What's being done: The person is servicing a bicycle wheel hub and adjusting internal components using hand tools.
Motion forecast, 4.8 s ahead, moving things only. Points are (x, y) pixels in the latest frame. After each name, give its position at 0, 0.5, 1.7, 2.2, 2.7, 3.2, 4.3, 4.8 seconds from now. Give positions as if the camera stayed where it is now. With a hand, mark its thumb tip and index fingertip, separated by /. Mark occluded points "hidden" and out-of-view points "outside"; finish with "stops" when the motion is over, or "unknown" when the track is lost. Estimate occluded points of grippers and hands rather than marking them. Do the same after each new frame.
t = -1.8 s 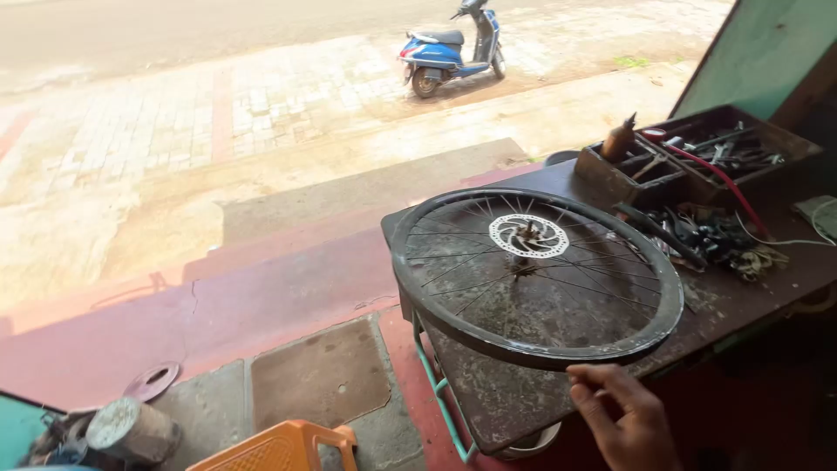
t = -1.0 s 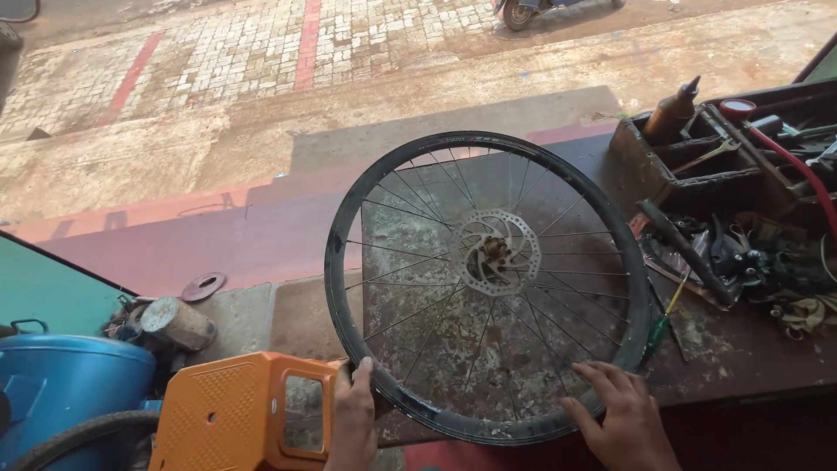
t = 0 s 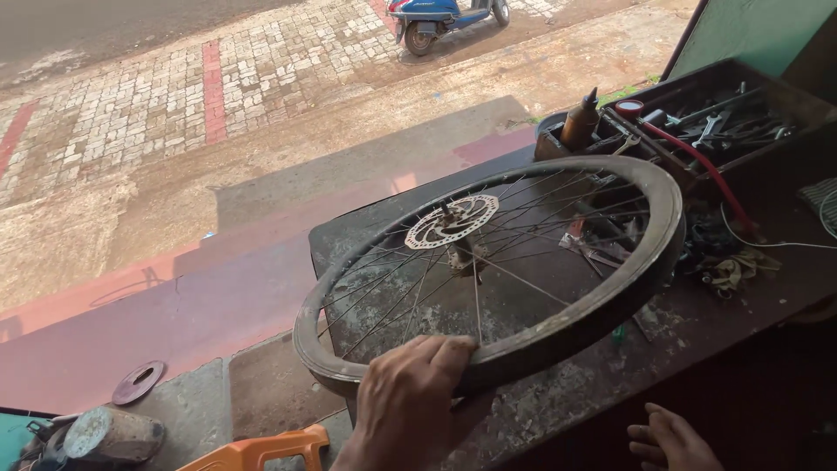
black spoked bicycle wheel with disc rotor: (473, 256) (425, 209) (483, 298) (496, 301) (475, 303) (475, 307) (462, 296) (460, 282)
left hand: (484, 390)/(466, 354) (339, 272)/(346, 272) (500, 455)/(503, 462) (549, 389)/(523, 391) (464, 344)/(444, 300) (471, 338)/(438, 304) (461, 334)/(458, 341) (534, 339)/(531, 334)
right hand: (658, 407)/(653, 414) (574, 289)/(564, 280) (541, 293)/(516, 273) (551, 310)/(544, 305) (572, 358)/(566, 358) (573, 359)/(568, 357) (551, 331)/(545, 333) (564, 347)/(546, 342)

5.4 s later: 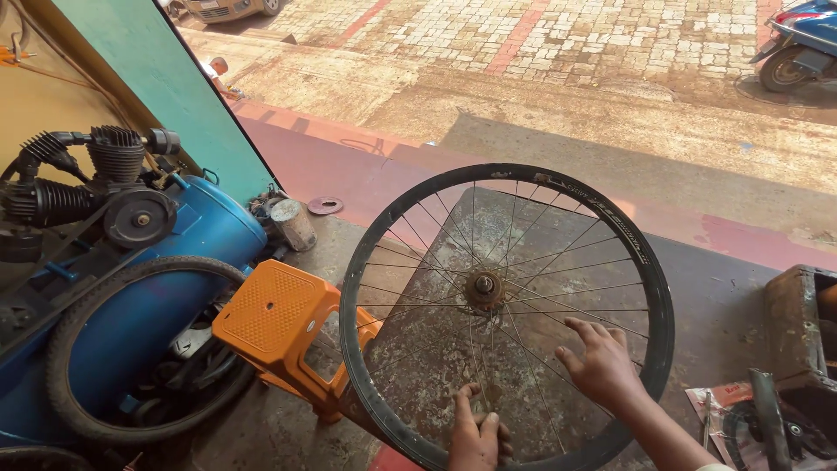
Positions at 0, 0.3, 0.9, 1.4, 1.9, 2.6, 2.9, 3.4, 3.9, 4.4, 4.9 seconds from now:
left hand: (488, 414)/(476, 390) (504, 411)/(508, 405) (492, 387)/(494, 358) (487, 355)/(458, 325) (503, 331)/(467, 302) (500, 362)/(476, 332) (502, 373)/(484, 325) (527, 363)/(528, 363) (521, 359)/(524, 346) (512, 352)/(515, 343) (529, 357)/(519, 341)
right hand: (559, 353)/(571, 320) (497, 392)/(510, 345) (530, 394)/(516, 346) (521, 342)/(527, 303) (510, 349)/(510, 323) (578, 368)/(575, 365) (598, 354)/(593, 350) (592, 366)/(584, 337) (526, 393)/(530, 374) (540, 393)/(525, 400) (555, 400)/(543, 399)

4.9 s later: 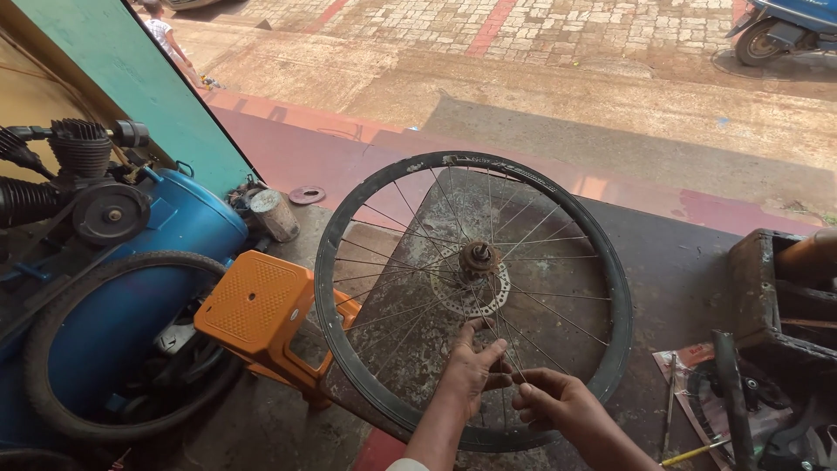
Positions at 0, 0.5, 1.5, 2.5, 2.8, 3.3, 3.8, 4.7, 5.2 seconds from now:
left hand: (501, 340)/(492, 325) (444, 376)/(447, 369) (465, 424)/(470, 393) (507, 439)/(495, 438) (511, 445)/(493, 440) (502, 438)/(496, 438) (496, 436)/(489, 437) (517, 442)/(508, 437) (506, 446)/(500, 428)
right hand: (527, 381)/(516, 381) (538, 390)/(525, 382) (520, 412)/(528, 406) (555, 414)/(559, 410) (560, 419)/(563, 414) (562, 418)/(563, 413) (560, 420)/(556, 412) (525, 444)/(519, 418) (567, 400)/(560, 391)

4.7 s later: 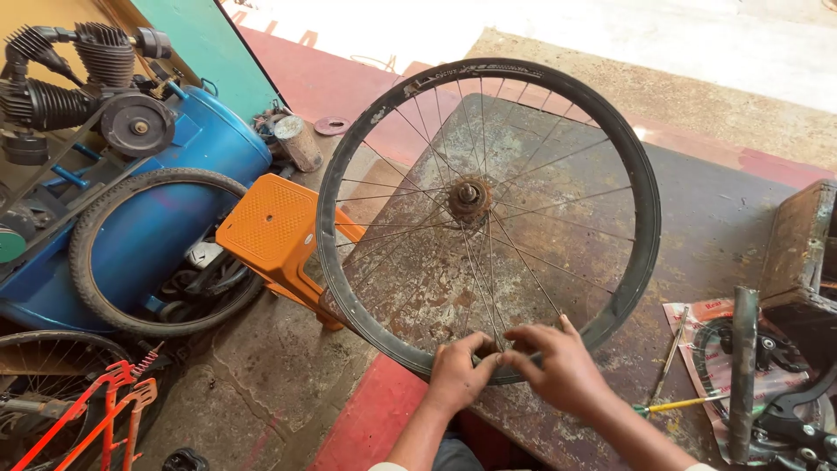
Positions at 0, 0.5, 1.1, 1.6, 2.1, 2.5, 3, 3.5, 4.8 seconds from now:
black spoked bicycle wheel with disc rotor: (476, 209) (472, 211) (473, 216) (485, 223) (479, 214) (467, 214) (459, 208) (452, 205) (456, 212)
left hand: (503, 355)/(496, 352) (492, 358)/(489, 343) (489, 291)/(473, 269) (480, 213)/(479, 187) (480, 204)/(477, 197) (462, 202)/(471, 195) (457, 207)/(461, 178) (456, 207)/(463, 190) (455, 197)/(462, 193)
right hand: (510, 356)/(509, 335) (557, 321)/(552, 314) (522, 364)/(520, 342) (550, 352)/(541, 346) (514, 294)/(523, 278) (475, 202)/(483, 189) (471, 204)/(476, 190) (461, 205)/(471, 197) (463, 202)/(474, 189)

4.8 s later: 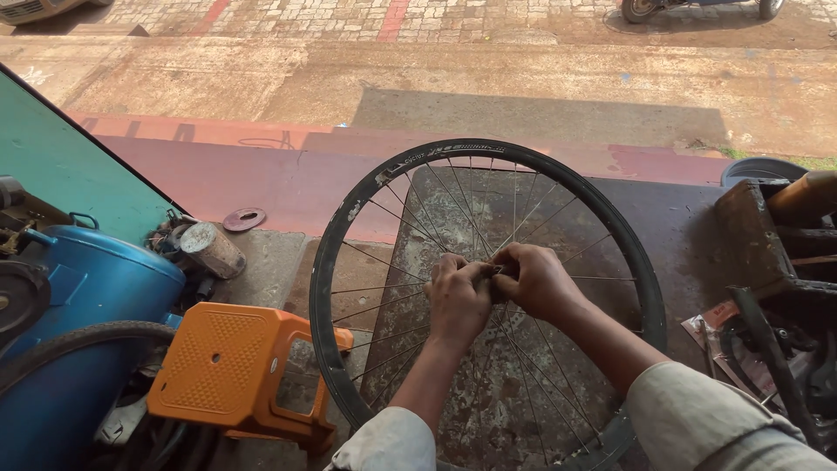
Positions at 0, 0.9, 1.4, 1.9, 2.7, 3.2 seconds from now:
left hand: (486, 275)/(488, 268) (486, 280)/(488, 273) (494, 284)/(497, 274) (506, 303)/(501, 274) (491, 289)/(484, 279) (492, 293)/(490, 263)
right hand: (497, 278)/(499, 261) (507, 279)/(500, 278) (521, 281)/(503, 278) (526, 297)/(512, 285) (577, 437)/(573, 386) (541, 337)/(537, 311)

